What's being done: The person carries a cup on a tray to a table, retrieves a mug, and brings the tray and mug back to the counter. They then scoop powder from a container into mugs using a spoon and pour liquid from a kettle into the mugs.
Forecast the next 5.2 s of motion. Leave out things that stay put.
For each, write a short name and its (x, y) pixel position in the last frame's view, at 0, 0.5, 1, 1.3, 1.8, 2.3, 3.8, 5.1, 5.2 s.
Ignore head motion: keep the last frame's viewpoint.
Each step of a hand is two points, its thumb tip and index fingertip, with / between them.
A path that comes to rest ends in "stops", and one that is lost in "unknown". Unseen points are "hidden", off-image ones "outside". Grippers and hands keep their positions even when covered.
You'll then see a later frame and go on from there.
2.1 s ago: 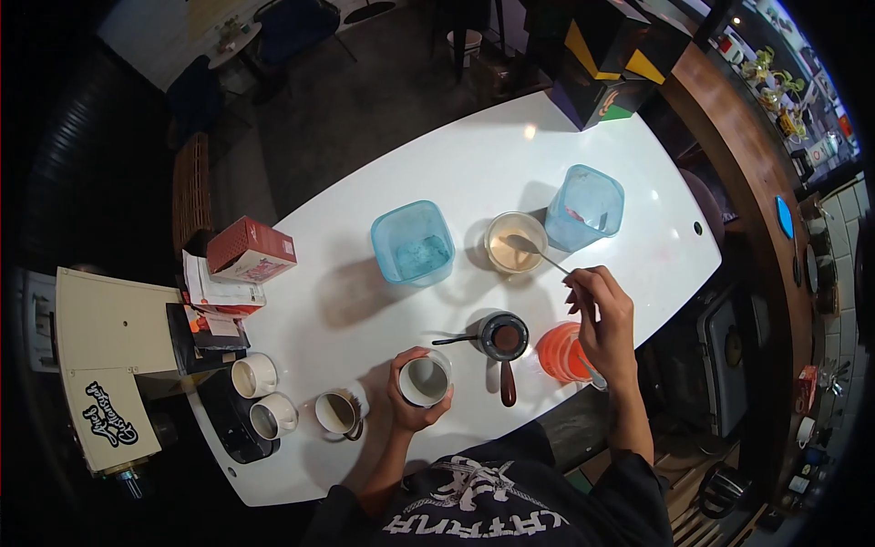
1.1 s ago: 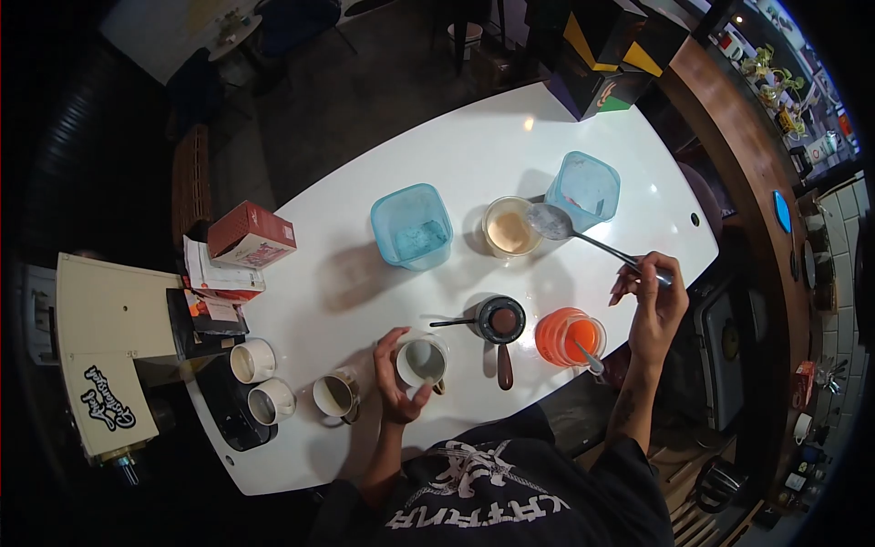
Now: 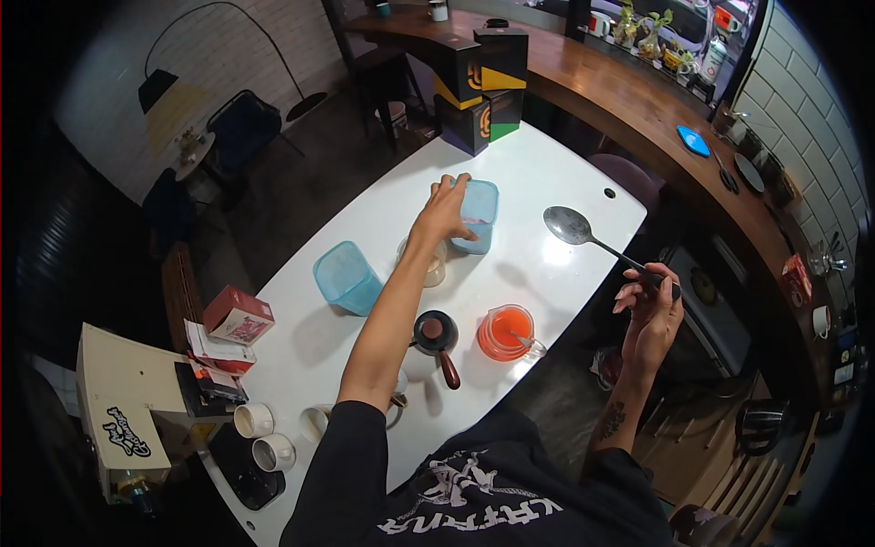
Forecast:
long metal spoon with dark handle: (610, 250) (599, 246) (482, 283) (379, 347) (320, 387) (327, 374) stops
blue plastic container of pink powder: (473, 216) (490, 201) (400, 243) (318, 330) (295, 386) (315, 378) (319, 373) stops
left hand: (470, 244)/(464, 180) (502, 236)/(469, 159) (407, 277)/(368, 204) (338, 358)/(280, 306) (316, 404)/(259, 374) (330, 394)/(283, 366) (340, 388)/(280, 362) (342, 389)/(287, 366) (343, 389)/(288, 365)
right hand: (671, 279)/(648, 263) (676, 287)/(651, 274) (559, 313)/(542, 301) (428, 362)/(413, 354) (348, 394)/(334, 390) (334, 376)/(333, 368) (346, 355)/(343, 359) (359, 382)/(341, 379) (357, 380)/(343, 377)

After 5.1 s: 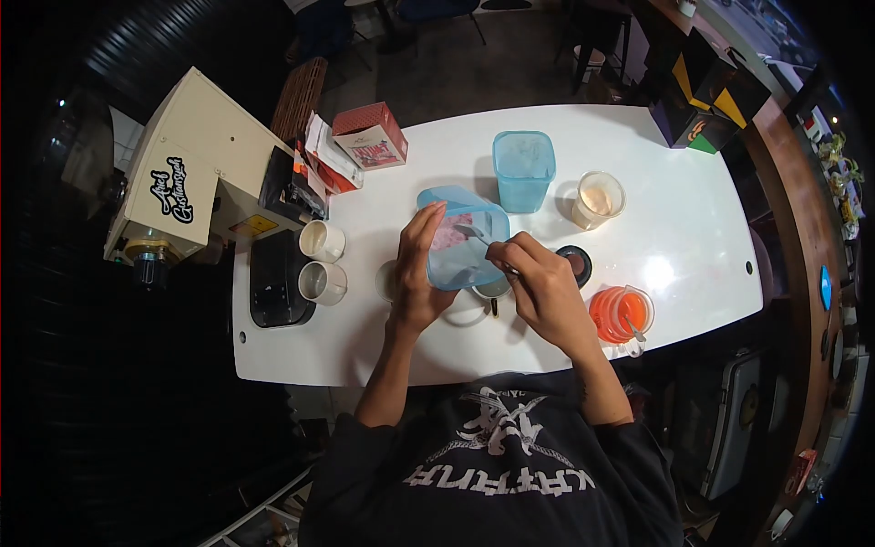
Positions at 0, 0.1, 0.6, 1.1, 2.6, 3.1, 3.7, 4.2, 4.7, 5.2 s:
long metal spoon with dark handle: (484, 242) (488, 245) (491, 242) (493, 243) (498, 239) (520, 233) (564, 259) (543, 268) (547, 265) (503, 261)
blue plastic container of pink powder: (465, 241) (465, 241) (465, 240) (465, 242) (462, 237) (454, 234) (432, 218) (428, 219) (432, 227) (443, 233)
left hand: (470, 265)/(440, 208) (471, 266)/(442, 207) (472, 270)/(444, 207) (473, 270)/(442, 206) (471, 265)/(433, 199) (470, 262)/(428, 194) (442, 250)/(389, 178) (442, 252)/(397, 190) (449, 256)/(399, 194) (458, 263)/(412, 203)
right hand: (508, 271)/(493, 256) (507, 267)/(496, 255) (518, 248)/(509, 246) (524, 240)/(512, 242) (540, 227)/(526, 233) (574, 222)/(554, 228) (623, 249)/(603, 253) (579, 274)/(567, 270) (591, 279)/(577, 277) (547, 277)/(540, 271)

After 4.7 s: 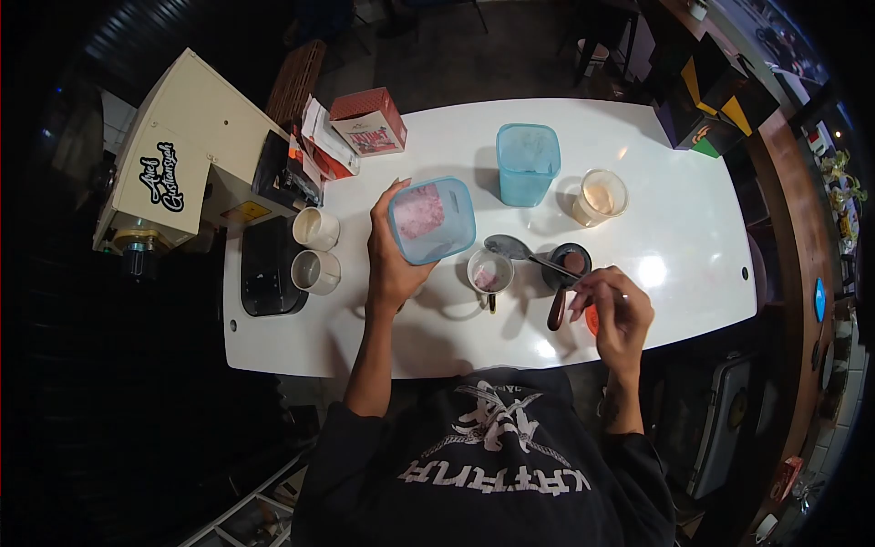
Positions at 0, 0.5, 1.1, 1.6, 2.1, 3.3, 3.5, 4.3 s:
long metal spoon with dark handle: (551, 265) (507, 261) (489, 258) (478, 250) (479, 243) (480, 242) (484, 243) (501, 254)
blue plastic container of pink powder: (432, 220) (443, 227) (459, 233) (466, 234) (466, 234) (466, 236) stops
left hand: (448, 250)/(399, 185) (458, 258)/(413, 196) (464, 262)/(433, 201) (470, 262)/(442, 203) (472, 258)/(441, 201) (476, 262)/(436, 203) (478, 265)/(438, 205) (480, 268)/(444, 210)
right hand: (595, 282)/(581, 279) (551, 279)/(545, 273) (491, 282)/(498, 269) (480, 279)/(479, 263) (489, 289)/(477, 259) (491, 282)/(480, 262) (496, 279)/(487, 261) (509, 271)/(511, 259)

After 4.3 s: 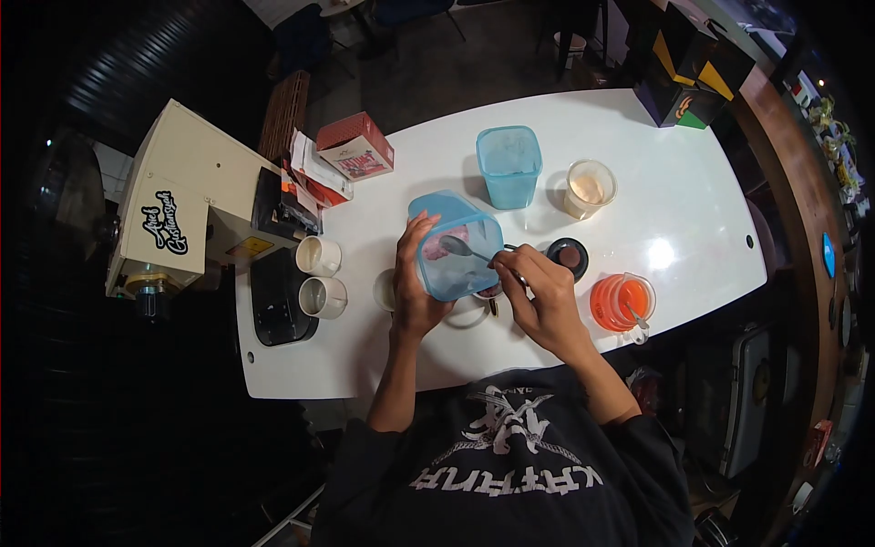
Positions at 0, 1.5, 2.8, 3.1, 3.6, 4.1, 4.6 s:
right hand: (496, 274)/(496, 263) (520, 247)/(507, 256) (510, 255)/(507, 257) (510, 254)/(505, 254) (527, 246)/(514, 251) stops

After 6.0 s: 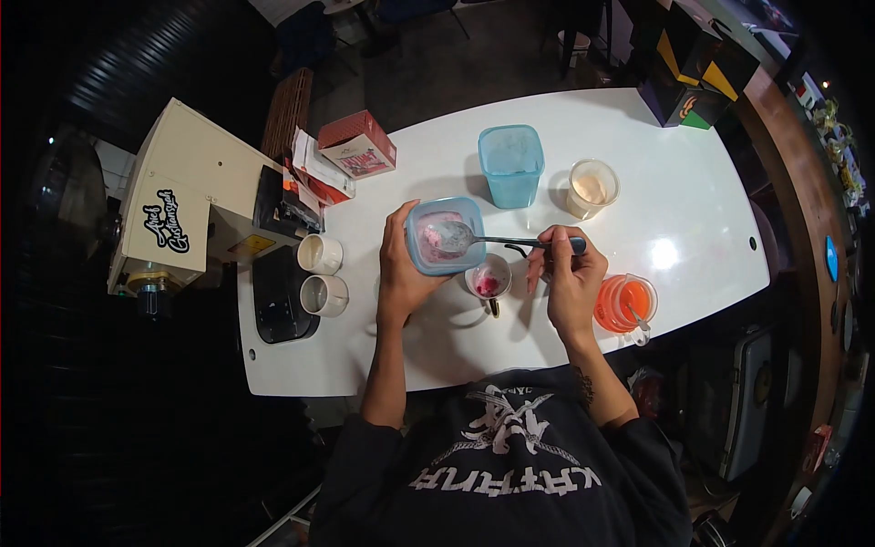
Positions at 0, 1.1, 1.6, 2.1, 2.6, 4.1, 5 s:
long metal spoon with dark handle: (509, 241) (504, 223) (493, 221) (490, 219) (448, 250) (475, 220) (442, 230)
blue plastic container of pink powder: (444, 235) hidden (431, 220) stops
white mug with gold handle: (388, 292) (388, 292) (388, 292) (388, 292) (388, 292) (395, 302) (405, 297)
right hand: (560, 230)/(540, 238) (560, 216)/(539, 224) (542, 215)/(525, 221) (543, 213)/(527, 219) (496, 231)/(485, 239) (514, 217)/(504, 218) (521, 240)/(514, 234)

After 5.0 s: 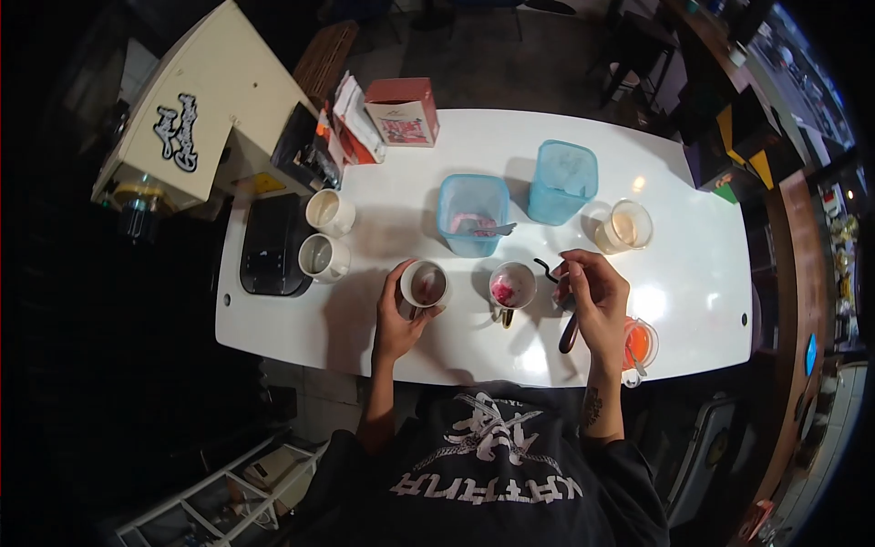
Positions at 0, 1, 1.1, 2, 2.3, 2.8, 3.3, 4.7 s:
long metal spoon with dark handle: (492, 230) (513, 221) (512, 214) (515, 176) (529, 169) stops
blue plastic container of pink powder: (473, 213) (499, 205) (498, 201) (510, 162) stops
white mug with gold handle: (424, 286) (432, 286) (432, 286) (432, 286) (432, 286) (432, 286) (435, 283) (464, 270)
black gooseneck kettle with wooden handle: (567, 294) (567, 294) (567, 294) (567, 294) (567, 294) (586, 285) (589, 286) (602, 322)
left hand: (445, 308)/(413, 261) (496, 241)/(490, 159) (495, 233)/(489, 156) (510, 190)/(502, 122) (503, 194)/(465, 113) (447, 308)/(439, 250) (455, 298)/(429, 250) (481, 290)/(476, 243)
right hand: (572, 264)/(562, 255) (682, 349)/(677, 341) (683, 349)/(677, 341) (561, 336)/(609, 292) (564, 334)/(606, 288) (572, 322)/(609, 278) (579, 315)/(613, 281) (586, 347)/(618, 301)

